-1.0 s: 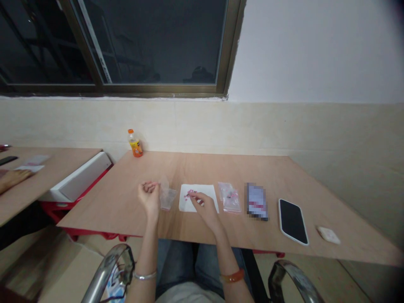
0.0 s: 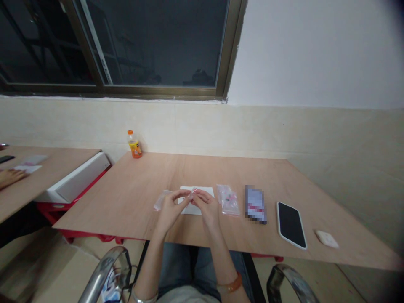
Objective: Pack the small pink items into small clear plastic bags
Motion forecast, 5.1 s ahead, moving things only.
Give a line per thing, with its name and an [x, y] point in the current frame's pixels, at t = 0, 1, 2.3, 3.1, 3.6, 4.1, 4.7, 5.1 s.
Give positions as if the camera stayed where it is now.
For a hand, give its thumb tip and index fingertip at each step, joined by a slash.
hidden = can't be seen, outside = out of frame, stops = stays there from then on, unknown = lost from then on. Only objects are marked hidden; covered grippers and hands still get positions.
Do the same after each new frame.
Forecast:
small clear plastic zip bag: [191, 195] [192, 200] [189, 194] [189, 194] [189, 201] [188, 204] [186, 204] [181, 201]
left hand: [191, 197]/[191, 194] [192, 198]/[196, 193] [184, 197]/[188, 196] [190, 201]/[194, 195] [193, 215]/[191, 187] [193, 211]/[193, 190] [192, 211]/[192, 194] [188, 205]/[184, 191]
right hand: [192, 195]/[194, 192] [195, 195]/[195, 195] [195, 198]/[194, 202] [194, 198]/[194, 202] [196, 198]/[197, 200] [195, 194]/[188, 196] [191, 195]/[190, 199] [198, 194]/[195, 199]

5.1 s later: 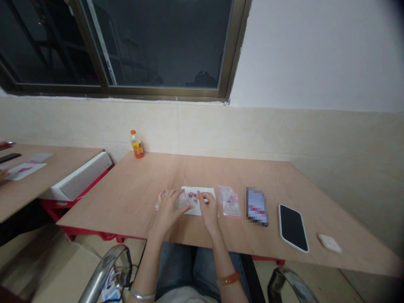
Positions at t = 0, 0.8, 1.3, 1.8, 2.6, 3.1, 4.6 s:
right hand: [200, 194]/[196, 199] [198, 203]/[196, 203] [203, 192]/[202, 192] [197, 200]/[193, 195] [197, 203]/[194, 199] [199, 194]/[199, 186] [203, 198]/[201, 192]

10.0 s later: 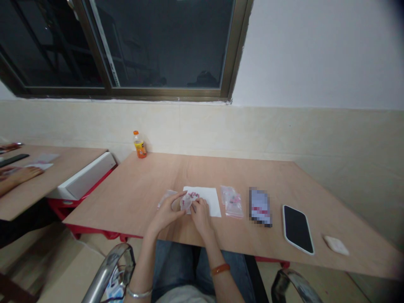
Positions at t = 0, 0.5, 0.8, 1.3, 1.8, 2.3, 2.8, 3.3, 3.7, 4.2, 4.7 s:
right hand: [192, 206]/[189, 205] [199, 197]/[196, 197] [193, 196]/[191, 196] [198, 197]/[194, 194] [188, 209]/[183, 210] [193, 196]/[191, 196] [190, 199]/[186, 199] [198, 204]/[193, 196] [190, 205]/[186, 196] [191, 206]/[187, 198] unknown

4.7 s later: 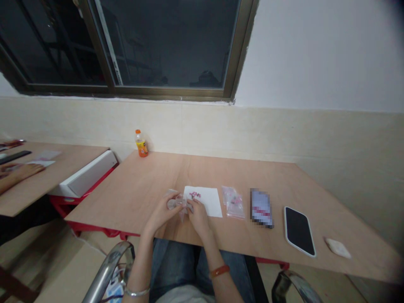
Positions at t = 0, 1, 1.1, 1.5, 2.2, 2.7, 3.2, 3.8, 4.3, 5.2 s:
small clear plastic zip bag: [181, 206] [175, 202] [175, 202] [175, 201] [181, 203] [185, 203] [192, 207] [188, 212] [189, 207] [195, 203]
left hand: [182, 205]/[181, 194] [179, 205]/[178, 194] [179, 205]/[178, 194] [178, 204]/[177, 193] [186, 209]/[185, 195] [189, 202]/[185, 193] [191, 198]/[188, 196] [187, 193]/[183, 203] [187, 193]/[187, 197] [187, 192]/[187, 193]

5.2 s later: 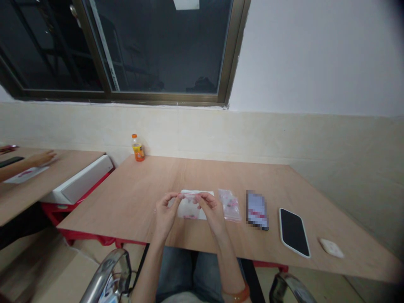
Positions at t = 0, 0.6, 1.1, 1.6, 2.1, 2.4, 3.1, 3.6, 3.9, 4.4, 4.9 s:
small clear plastic zip bag: [190, 207] [191, 207] [191, 207] [194, 209] [197, 207] [198, 207] [231, 207] stops
left hand: [183, 196]/[183, 197] [188, 199]/[188, 199] [189, 198]/[190, 199] [190, 200]/[191, 203] [191, 198]/[193, 202] [193, 199]/[194, 202] [224, 201]/[227, 201] [221, 220]/[232, 221] [192, 204]/[194, 200] [161, 209]/[153, 213] [155, 205]/[154, 205]
right hand: [197, 197]/[195, 198] [196, 198]/[194, 199] [196, 196]/[194, 198] [193, 199]/[192, 200] [202, 196]/[198, 197] [207, 196]/[201, 197] [241, 207]/[237, 205] [244, 226]/[236, 227] [228, 214]/[222, 213] [176, 219]/[169, 219] [181, 214]/[173, 213]

